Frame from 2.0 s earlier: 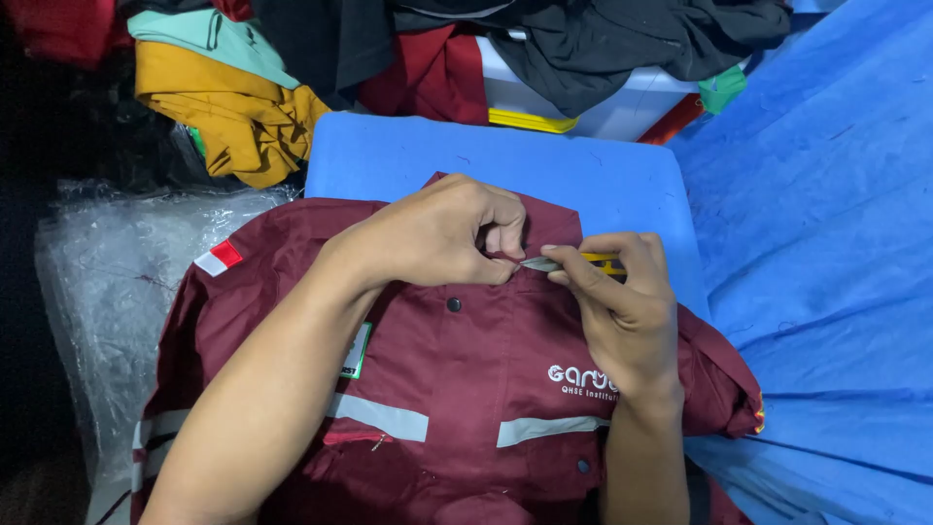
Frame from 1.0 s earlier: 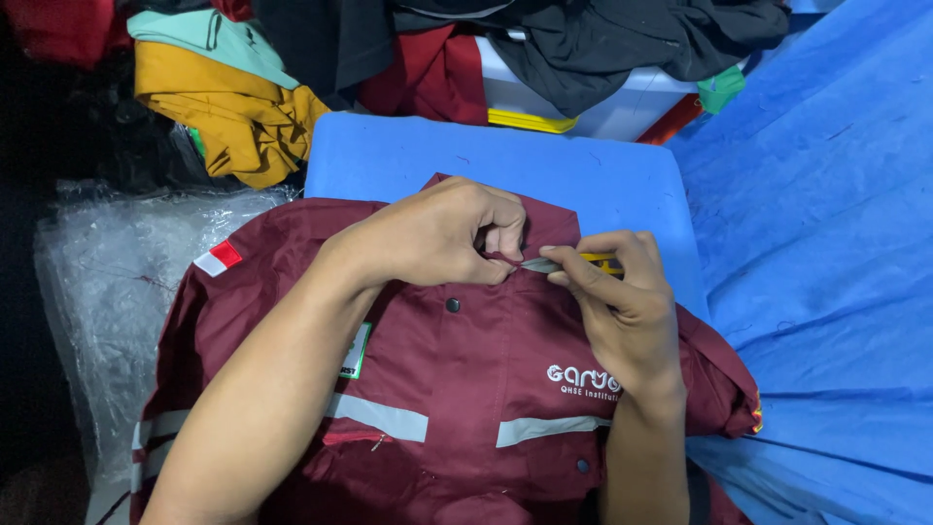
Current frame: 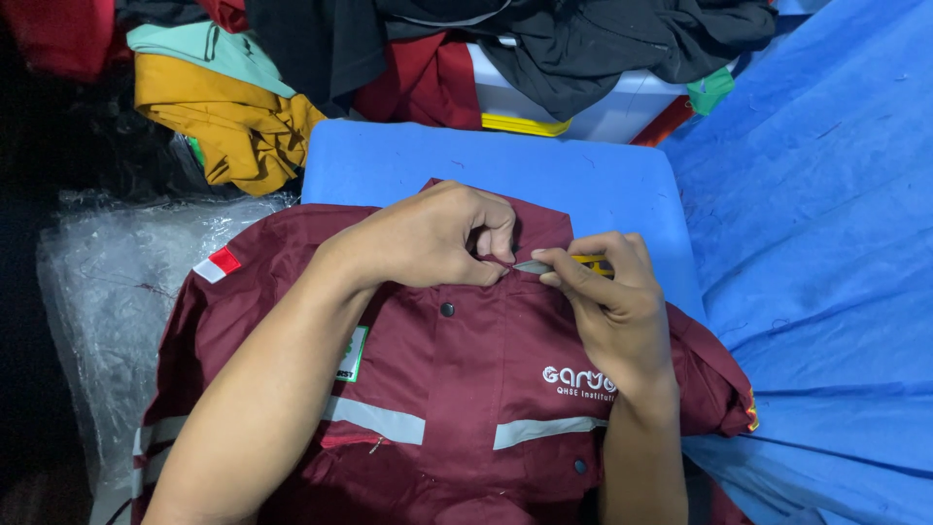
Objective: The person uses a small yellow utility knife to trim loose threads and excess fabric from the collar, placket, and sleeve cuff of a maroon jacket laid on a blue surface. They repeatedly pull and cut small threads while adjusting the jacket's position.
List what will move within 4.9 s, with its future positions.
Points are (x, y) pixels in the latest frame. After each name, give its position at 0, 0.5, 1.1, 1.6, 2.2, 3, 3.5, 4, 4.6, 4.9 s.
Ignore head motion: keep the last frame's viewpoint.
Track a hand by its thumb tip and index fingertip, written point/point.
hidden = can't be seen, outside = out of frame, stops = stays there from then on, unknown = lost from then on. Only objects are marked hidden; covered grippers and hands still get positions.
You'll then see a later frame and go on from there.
small yellow thread cutter: (576, 264) (573, 266) (595, 239) (617, 244) (600, 297) hidden hidden (581, 315) (564, 299) (620, 268)
left hand: (493, 271)/(499, 262) (497, 273)/(503, 263) (526, 226)/(568, 197) (516, 265)/(532, 267) (522, 279)/(552, 283) (517, 252)/(542, 222) (479, 184)/(508, 189) (478, 256)/(500, 254) (443, 201)/(461, 222) (455, 186)/(426, 226)
right hand: (546, 270)/(537, 251) (543, 273)/(535, 254) (589, 237)/(579, 212) (605, 233)/(599, 200) (550, 266)/(559, 262) (538, 288)/(516, 298) (579, 265)/(563, 206) (561, 277)/(525, 257) (541, 270)/(520, 257) (617, 247)/(591, 239)

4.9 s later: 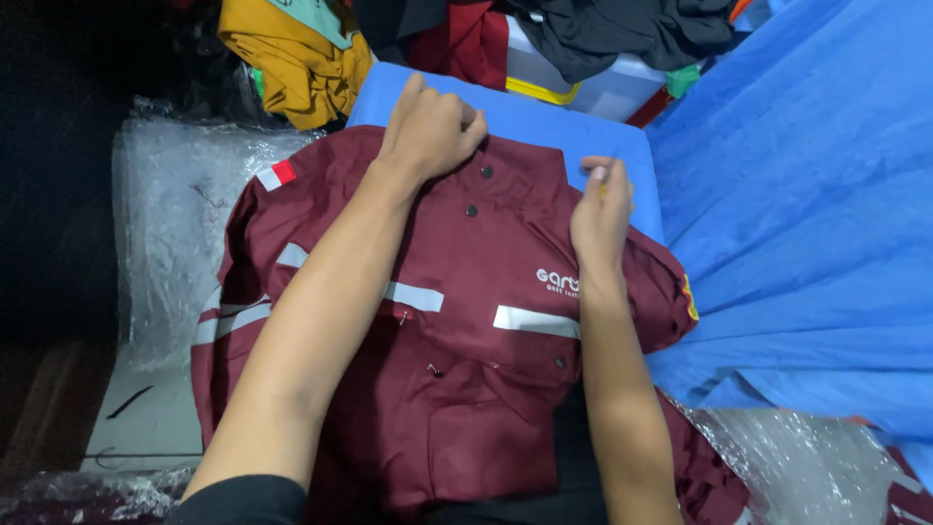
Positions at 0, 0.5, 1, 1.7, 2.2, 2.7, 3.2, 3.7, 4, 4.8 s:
maroon work jacket with reflective stripes: (465, 287) (465, 286) (460, 284) (475, 281) (481, 264) (466, 272) (470, 294) (477, 276) (479, 271) (447, 294)
small yellow thread cutter: (604, 190) (598, 177) (588, 186) (605, 196) (614, 180) (505, 190) (537, 204) (584, 181) (598, 182) (571, 199)
left hand: (482, 112)/(453, 145) (477, 109)/(421, 132) (471, 107)/(433, 136) (469, 61)/(489, 111) (445, 73)/(482, 93) (426, 139)/(440, 115) (432, 140)/(434, 155) (428, 145)/(427, 160) (506, 156)/(509, 117) (463, 164)/(473, 187)
right hand: (603, 170)/(582, 167) (599, 156)/(574, 173) (587, 157)/(561, 165) (596, 170)/(589, 196) (608, 144)/(586, 144) (471, 191)/(490, 193) (501, 192)/(502, 209) (546, 175)/(559, 182) (555, 177)/(560, 187) (545, 178)/(543, 170)

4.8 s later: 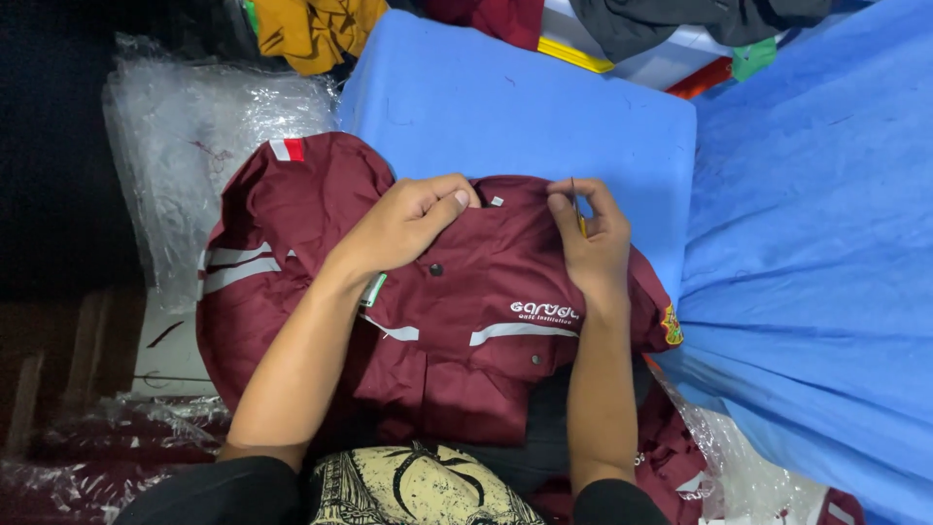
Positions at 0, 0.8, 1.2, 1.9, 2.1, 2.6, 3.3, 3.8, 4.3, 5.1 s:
small yellow thread cutter: (580, 220) (527, 258) (620, 216) (568, 274) (550, 273) (532, 284) (508, 278) (542, 297) (591, 280) (575, 270)
left hand: (464, 193)/(473, 218) (466, 199)/(464, 227) (489, 234)/(491, 224) (486, 208)/(483, 226) (485, 213)/(483, 229) (479, 220)/(477, 232) (471, 204)/(473, 222) (484, 220)/(473, 228) (478, 222)/(466, 230) (487, 233)/(472, 260)
right hand: (555, 193)/(555, 184) (494, 229)/(488, 221) (610, 178)/(586, 173) (518, 248)/(530, 240) (504, 253)/(515, 243) (499, 266)/(497, 262) (474, 257)/(469, 245) (505, 274)/(507, 257) (569, 231)/(569, 221) (543, 248)/(551, 252)

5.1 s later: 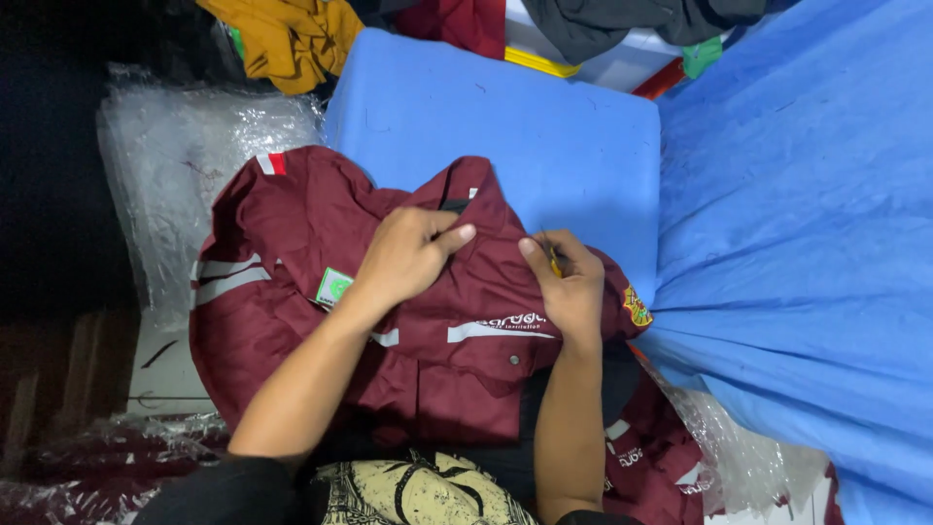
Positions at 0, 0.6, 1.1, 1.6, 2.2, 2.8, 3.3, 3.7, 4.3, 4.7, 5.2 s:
maroon work jacket with reflective stripes: (423, 324) (421, 321) (422, 317) (419, 318) (421, 322) (422, 321) (424, 320) (418, 325) (403, 323) (399, 322) (406, 339)
small yellow thread cutter: (554, 262) (553, 263) (543, 295) (549, 283) (548, 268) (563, 260) (554, 266) (551, 277) (547, 267) (556, 263) (520, 330)
left hand: (467, 229)/(455, 256) (460, 237)/(448, 263) (457, 235)/(439, 264) (457, 234)/(438, 262) (487, 248)/(461, 279) (490, 228)/(468, 246) (458, 257)/(444, 273) (471, 271)/(462, 291) (487, 285)/(476, 304) (488, 291)/(467, 306) (430, 277)/(443, 260)
right hand: (522, 243)/(530, 246) (521, 243)/(528, 236) (509, 262)/(514, 257) (528, 261)/(510, 249) (505, 267)/(511, 256) (538, 239)/(539, 243) (511, 257)/(521, 237) (513, 269)/(521, 266) (524, 258)/(525, 247) (533, 239)/(527, 232) (494, 296)/(474, 292)

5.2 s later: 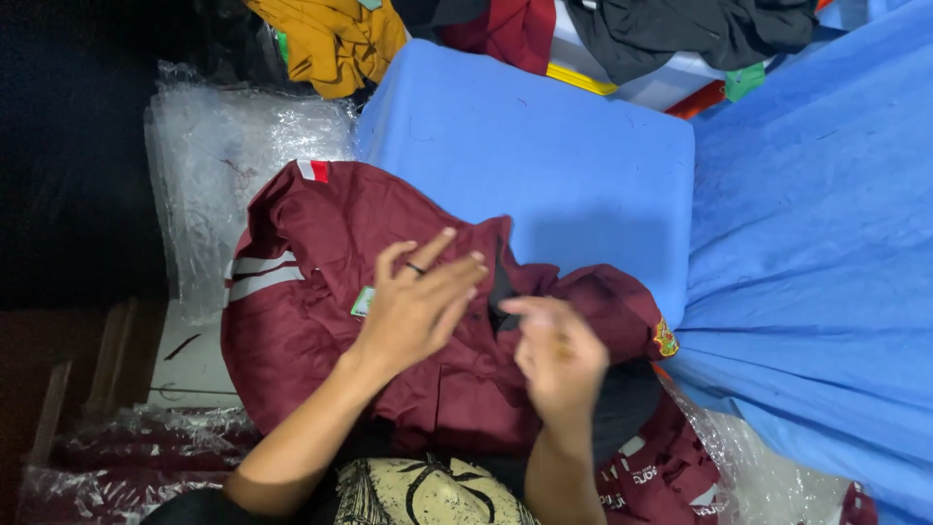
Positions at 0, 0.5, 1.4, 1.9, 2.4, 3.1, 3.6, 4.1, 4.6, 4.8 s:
maroon work jacket with reflective stripes: (445, 350) (437, 339) (445, 338) (444, 345) (462, 329) (471, 323) (477, 328) (476, 321) stops
small yellow thread cutter: (560, 347) (517, 272) (532, 251) (531, 252) (599, 215) (569, 238) (588, 312) (565, 281) (554, 278) (552, 279)
left hand: (469, 290)/(483, 273) (438, 258)/(439, 242) (430, 244)/(463, 213) (455, 247)/(464, 223) (512, 247)/(503, 231) (515, 241)/(515, 229) (508, 261)/(502, 269) (501, 250)/(501, 250) stops
right hand: (535, 313)/(514, 307) (470, 261)/(514, 249) (507, 245)/(512, 256) (508, 243)/(510, 249) (568, 189)/(571, 208) (535, 220)/(538, 227) (542, 272)/(548, 272) (521, 254)/(520, 247) stops

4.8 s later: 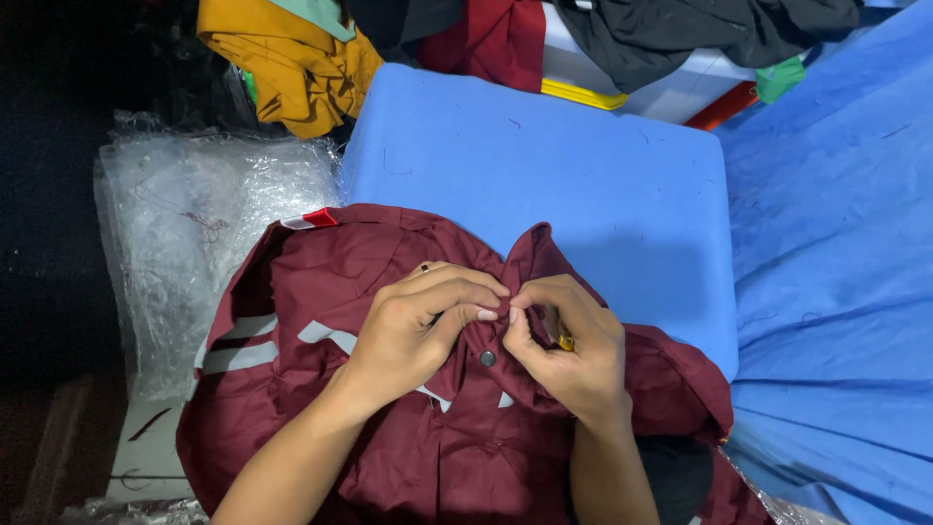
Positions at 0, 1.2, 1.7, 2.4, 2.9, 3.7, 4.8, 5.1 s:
small yellow thread cutter: (563, 338) (571, 333) (555, 327) (562, 318) (557, 308) (551, 307) stops
left hand: (487, 301)/(499, 311) (490, 302)/(499, 309) (483, 302)/(480, 300) (453, 303)/(467, 322) (456, 300)/(470, 320) (455, 299)/(469, 318) (467, 296)/(479, 314) (467, 295)/(480, 315)
right hand: (519, 301)/(516, 303) (530, 301)/(528, 304) (522, 307)/(524, 287) (522, 327)/(521, 297) (535, 304)/(514, 289) (520, 305)/(507, 290) (515, 303)/(505, 290) (511, 307)/(504, 291)

